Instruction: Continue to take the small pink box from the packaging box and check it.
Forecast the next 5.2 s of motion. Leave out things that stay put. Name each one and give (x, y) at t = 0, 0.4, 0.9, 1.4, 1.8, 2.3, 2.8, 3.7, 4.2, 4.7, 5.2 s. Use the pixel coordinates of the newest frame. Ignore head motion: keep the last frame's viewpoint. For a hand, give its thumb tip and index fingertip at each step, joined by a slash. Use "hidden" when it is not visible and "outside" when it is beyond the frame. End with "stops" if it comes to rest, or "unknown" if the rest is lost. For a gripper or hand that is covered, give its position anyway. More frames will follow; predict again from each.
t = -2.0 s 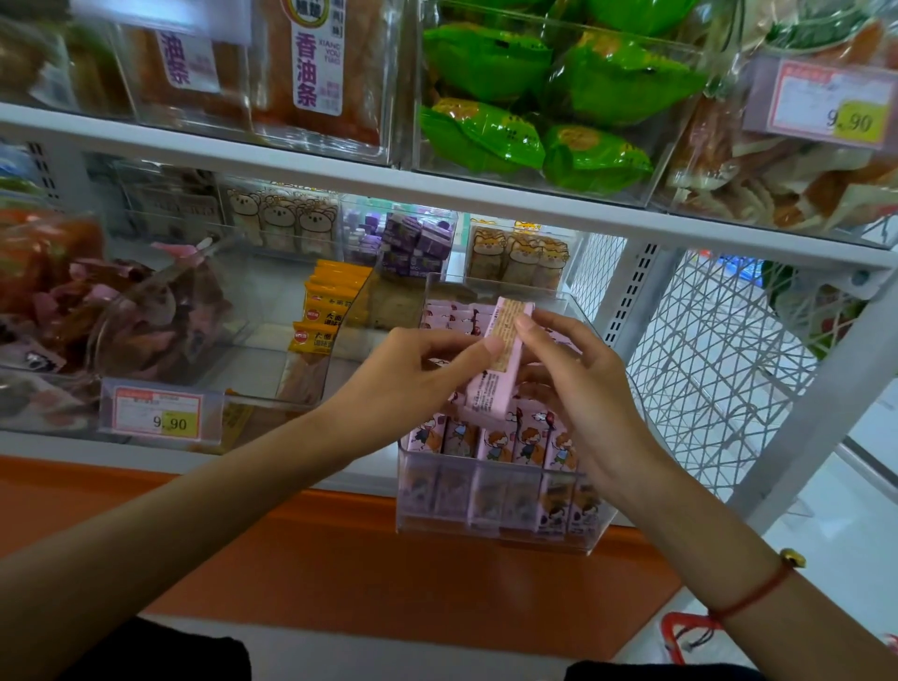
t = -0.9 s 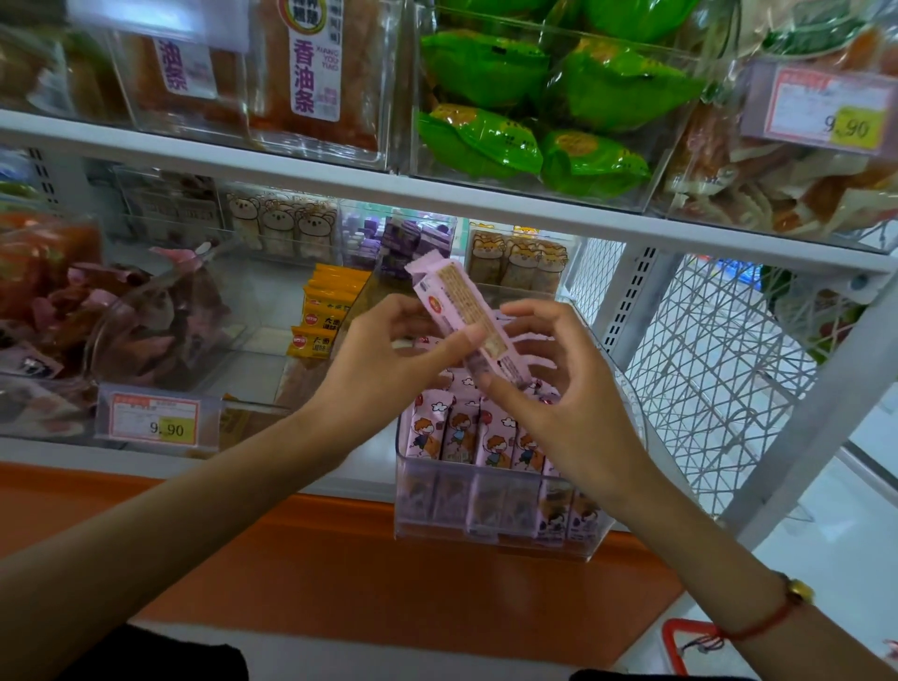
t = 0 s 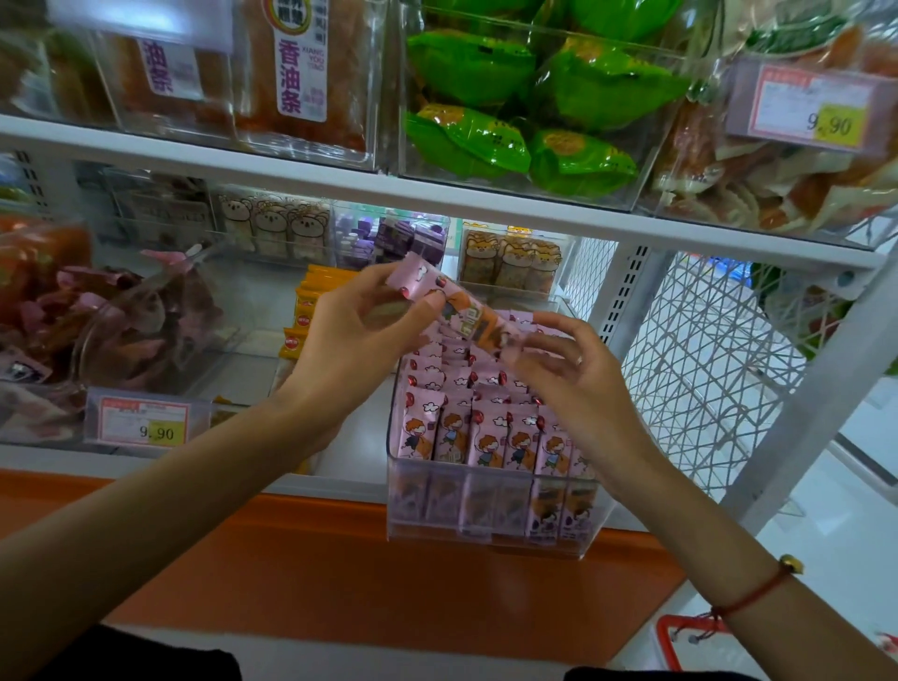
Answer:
small pink snack pack: (456, 306) (469, 297) (483, 321) hidden hidden hidden hidden hidden hidden hidden hidden
small pink snack pack: hidden hidden hidden hidden (473, 330) (428, 304) (481, 347) (489, 330) (493, 376) (474, 336) (449, 296)
left hand: (436, 298)/(429, 267) (476, 301)/(464, 266) (495, 322)/(488, 285) (491, 328)/(473, 339) (492, 327)/(487, 322) (403, 244)/(404, 239) (461, 348)/(452, 291) (487, 362)/(486, 306) (497, 352)/(506, 395) (479, 368)/(479, 315) (459, 328)/(439, 299)
right hand: (503, 355)/(525, 315) (468, 425)/(469, 367) (480, 416)/(468, 370) (497, 409)/(484, 365) (495, 408)/(482, 363) (490, 379)/(488, 340) (479, 352)/(463, 347) (478, 343)/(496, 321) (499, 335)/(488, 337) (482, 373)/(490, 319) (461, 361)/(484, 309)

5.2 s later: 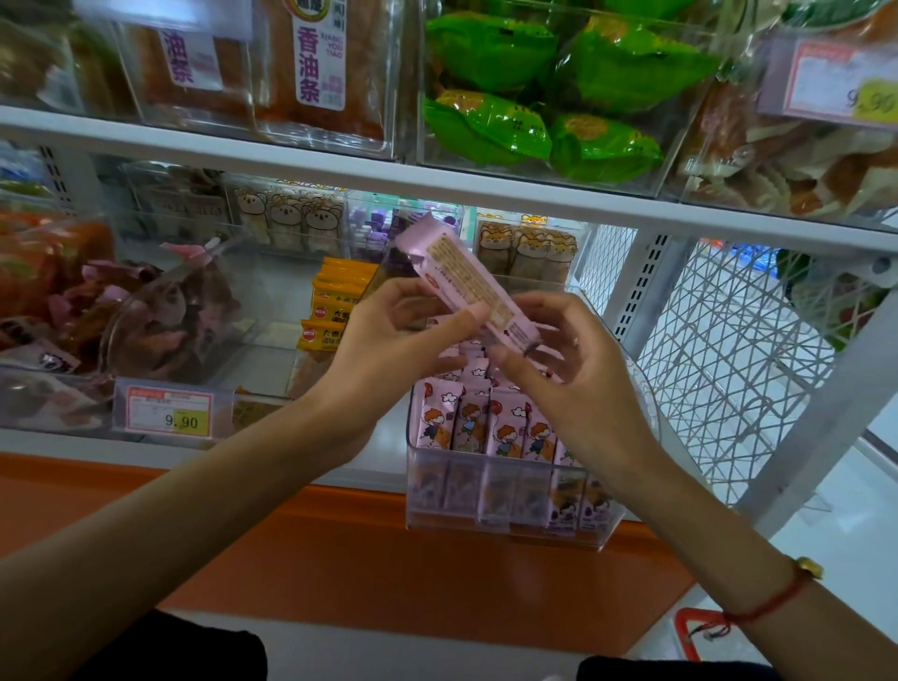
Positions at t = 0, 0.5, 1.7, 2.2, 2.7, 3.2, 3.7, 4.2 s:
small pink snack pack: (469, 285) (491, 298) (497, 308) (502, 339) hidden hidden hidden hidden
small pink snack pack: hidden hidden hidden hidden (499, 349) (483, 305) (499, 332) (517, 314)
left hand: (480, 317)/(458, 288) (476, 308)/(446, 271) (489, 298)/(498, 258) (508, 347)/(505, 334) (519, 355)/(511, 350) (466, 246)/(464, 245) (455, 272)/(477, 256) (520, 357)/(506, 300)
right hand: (482, 351)/(504, 298) (540, 321)/(521, 297) (509, 378)/(496, 355) (513, 382)/(499, 350) (504, 404)/(498, 359) (502, 402)/(502, 367) (480, 334)/(482, 307) (503, 325)/(503, 308)

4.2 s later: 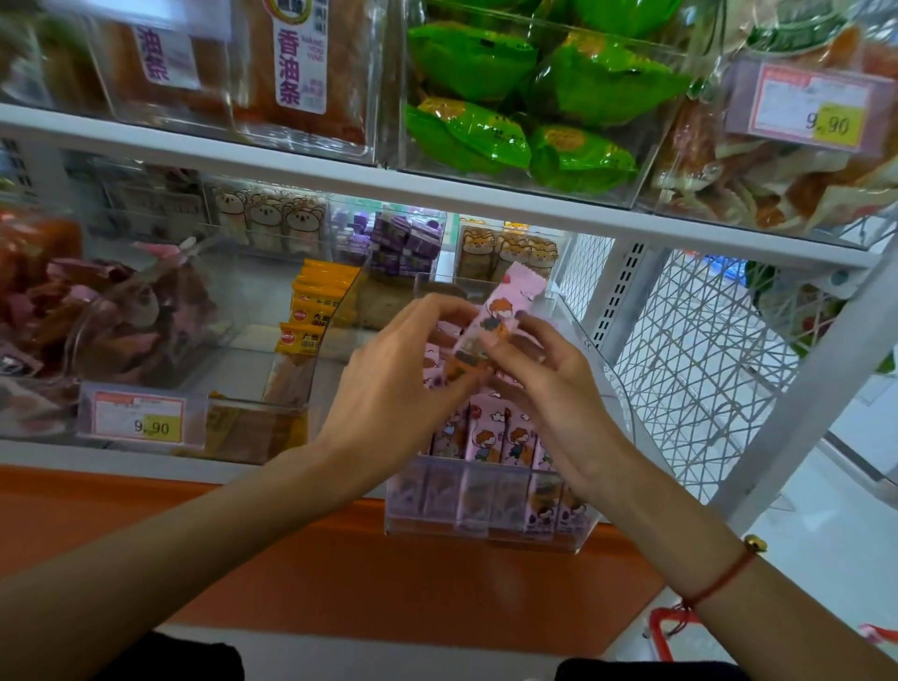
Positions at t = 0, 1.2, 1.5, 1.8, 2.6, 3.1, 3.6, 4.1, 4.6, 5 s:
small pink snack pack: (495, 320) (484, 321) (473, 308) (468, 308) (457, 292) (474, 333) (485, 365) hidden hidden hidden
small pink snack pack: hidden hidden hidden hidden hidden hidden hidden (481, 376) (460, 303) (502, 341)
left hand: (498, 364)/(484, 306) (481, 352)/(490, 294) (473, 340)/(474, 293) (481, 329)/(458, 285) (436, 293)/(427, 265) (478, 332)/(494, 282) (491, 374)/(487, 357) (502, 377)/(494, 369) (442, 236)/(439, 246) (459, 305)/(468, 278)
right hand: (481, 332)/(482, 314) (487, 343)/(500, 288) (481, 343)/(504, 272) (471, 345)/(480, 307) (514, 337)/(527, 312) (486, 407)/(475, 388) (489, 403)/(483, 363) (488, 412)/(493, 396) (492, 384)/(497, 360) (485, 333)/(482, 324)

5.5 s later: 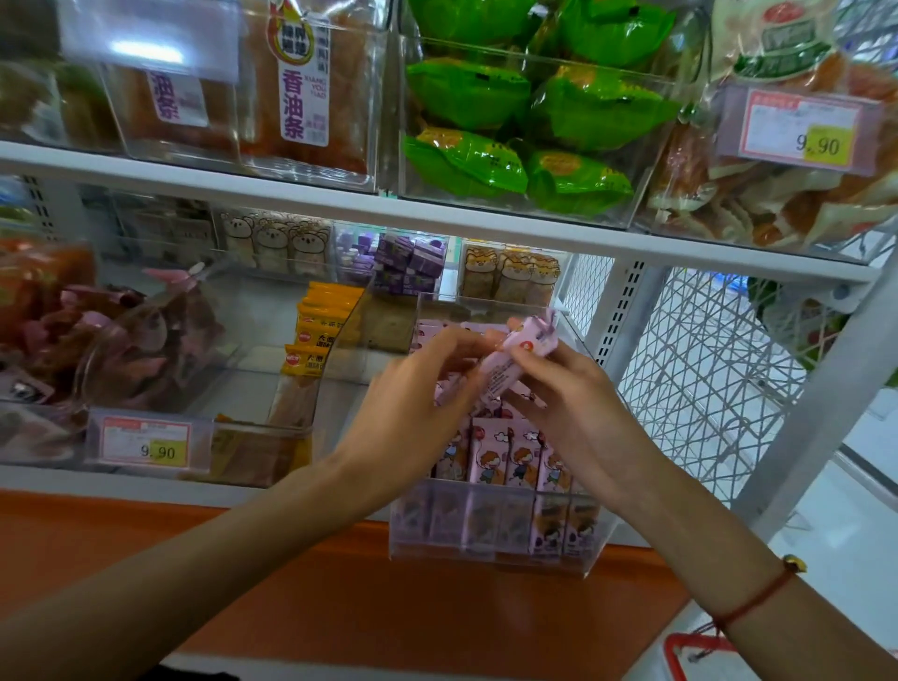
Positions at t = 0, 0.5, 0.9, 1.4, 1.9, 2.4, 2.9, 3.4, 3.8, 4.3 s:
small pink snack pack: (508, 359) (494, 361) (492, 350) (470, 328) (461, 339) (468, 327) (468, 348) (503, 370) (485, 403) hidden
left hand: (494, 374)/(498, 339) (483, 349)/(501, 350) (496, 371)/(488, 328) (487, 341)/(465, 312) (449, 312)/(431, 291) (448, 305)/(447, 283) (468, 337)/(472, 287) (518, 368)/(520, 325) (483, 413)/(495, 404) (502, 447)/(508, 407)
right hand: (506, 352)/(488, 344) (514, 340)/(500, 326) (507, 358)/(500, 311) (470, 392)/(500, 303) (505, 365)/(481, 353) (503, 368)/(497, 336) (483, 444)/(488, 410) (481, 459)/(491, 422) (480, 446)/(489, 404) (508, 437)/(504, 410)

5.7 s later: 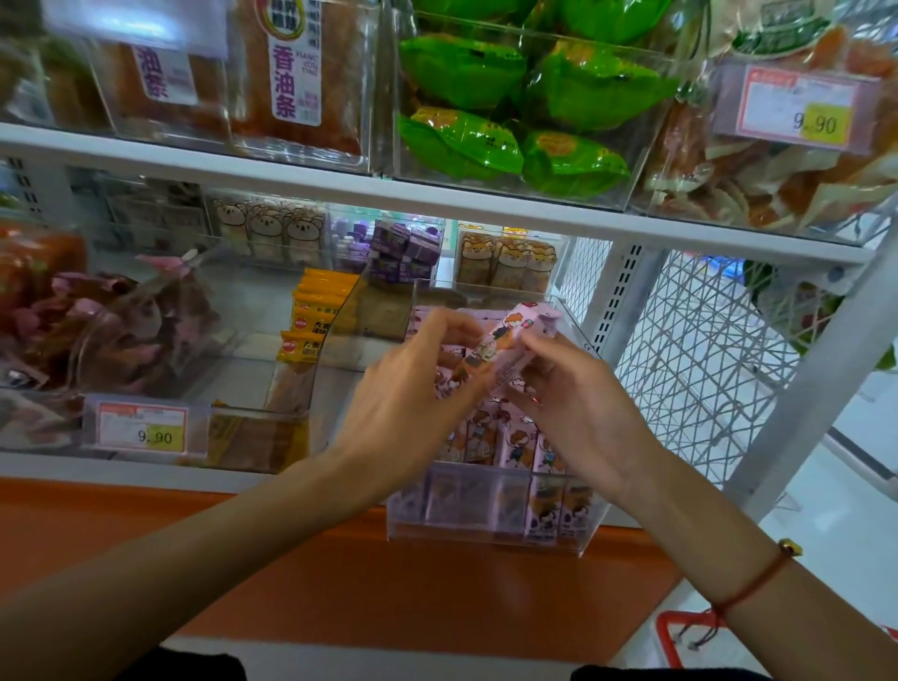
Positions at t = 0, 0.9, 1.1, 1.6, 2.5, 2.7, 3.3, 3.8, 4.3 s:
small pink snack pack: (508, 341) (507, 368) (491, 330) (504, 341) (472, 306) (489, 333) (454, 334) (487, 436) (481, 461)
left hand: (503, 370)/(490, 327) (507, 367)/(515, 356) (482, 353)/(484, 307) (487, 370)/(490, 311) (475, 319)/(420, 244) (467, 348)/(474, 268) (452, 348)/(454, 322) (509, 422)/(505, 372) (492, 427)/(494, 404)
right hand: (518, 338)/(505, 346) (509, 331)/(511, 326) (495, 357)/(513, 303) (503, 350)/(524, 301) (507, 337)/(496, 315) (525, 339)/(494, 337) (495, 372)/(488, 348) (511, 418)/(501, 376) (507, 430)/(498, 401)

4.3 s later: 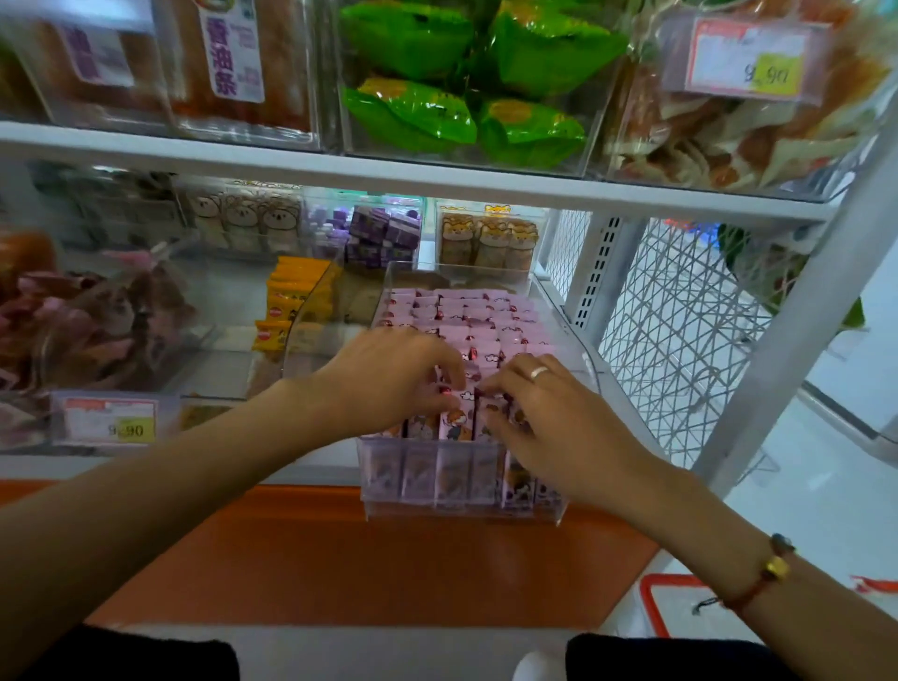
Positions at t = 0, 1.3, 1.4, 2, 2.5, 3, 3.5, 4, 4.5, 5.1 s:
small pink snack pack: hidden (476, 269) (471, 260) (444, 326) (462, 300) (459, 310) (455, 310) (431, 288) (433, 299) (378, 302)
left hand: (464, 404)/(468, 382) (475, 238)/(468, 240) (461, 225)/(462, 233) (405, 273)/(409, 256) (461, 333)/(441, 283) (451, 307)/(465, 291) (453, 342)/(451, 289) (446, 306)/(424, 280) (424, 280)/(411, 271) (385, 287)/(367, 279)
right hand: (478, 406)/(470, 378) (568, 343)/(566, 342) (568, 335)/(572, 322) (435, 332)/(428, 327) (464, 305)/(446, 312) (464, 307)/(464, 287) (457, 333)/(469, 276) (439, 343)/(471, 277) (470, 319)/(450, 311) (557, 317)/(579, 281)

